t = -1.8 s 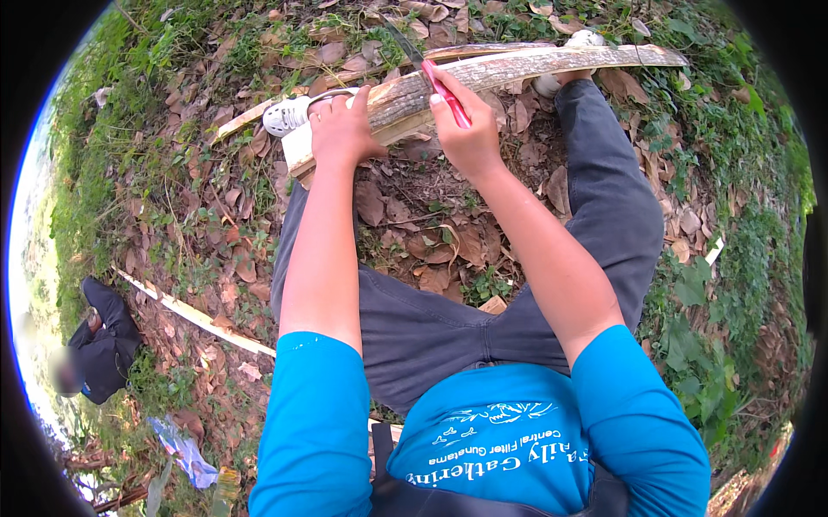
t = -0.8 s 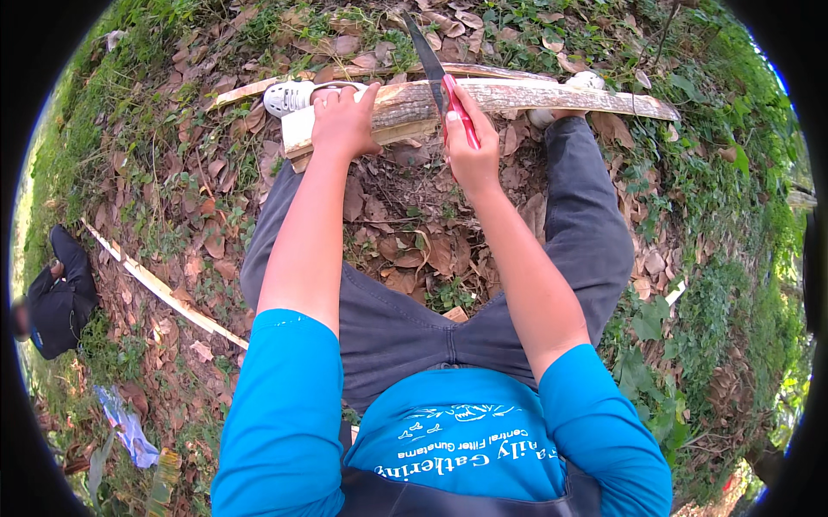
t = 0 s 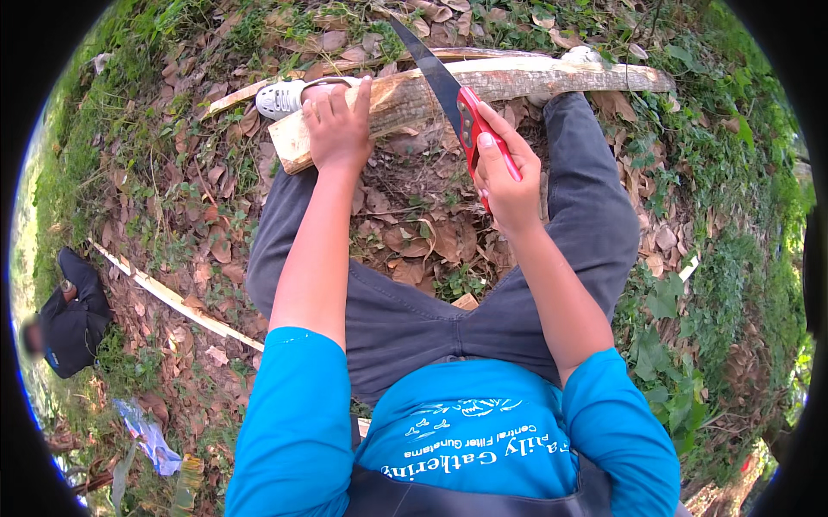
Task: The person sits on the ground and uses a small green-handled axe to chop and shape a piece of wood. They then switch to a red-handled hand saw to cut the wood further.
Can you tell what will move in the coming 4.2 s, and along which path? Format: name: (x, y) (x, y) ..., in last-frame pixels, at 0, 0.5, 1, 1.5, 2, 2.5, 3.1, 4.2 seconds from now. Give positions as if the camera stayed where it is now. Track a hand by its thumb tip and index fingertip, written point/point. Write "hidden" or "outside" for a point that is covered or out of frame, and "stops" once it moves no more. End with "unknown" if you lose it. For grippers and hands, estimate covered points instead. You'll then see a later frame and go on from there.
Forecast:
red-handled hand saw: (457, 103) (453, 104) (457, 97) (484, 148) (458, 90) (468, 110) (435, 72) (431, 76)
left hand: (357, 126)/(367, 80) (360, 133)/(365, 80) (364, 139)/(362, 80) (364, 139)/(361, 80) (362, 138)/(359, 78) (363, 138)/(359, 77) stops
right hand: (482, 140)/(478, 111) (470, 141)/(468, 113) (470, 129)/(464, 102) (498, 196)/(494, 161) (472, 121)/(466, 95) (482, 148)/(478, 115) (446, 94)/(443, 72) (441, 92)/(439, 69)

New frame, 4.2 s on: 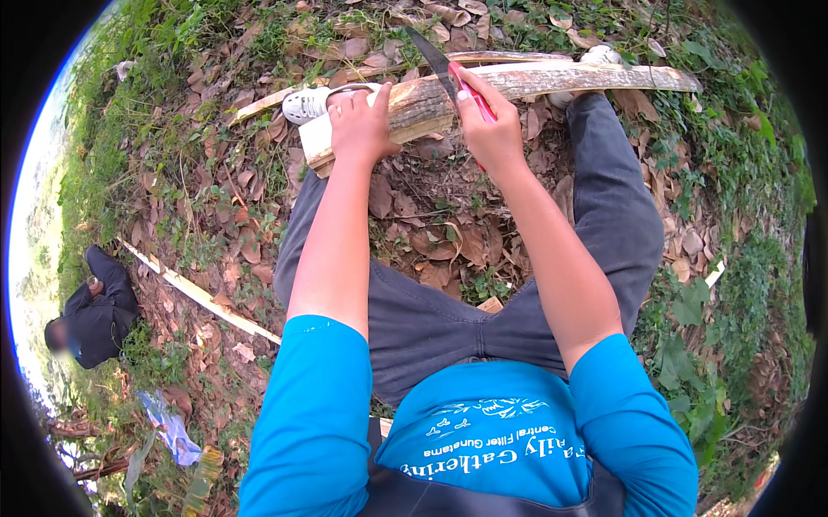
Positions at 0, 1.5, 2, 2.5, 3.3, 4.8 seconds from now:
red-handled hand saw: (452, 80) (468, 98) (499, 164) (476, 99) (478, 113) (474, 122)
right hand: (462, 96)/(459, 74) (483, 123)/(486, 97) (511, 213)/(520, 169) (499, 107)/(493, 83) (491, 134)/(494, 106) (485, 137)/(487, 111)

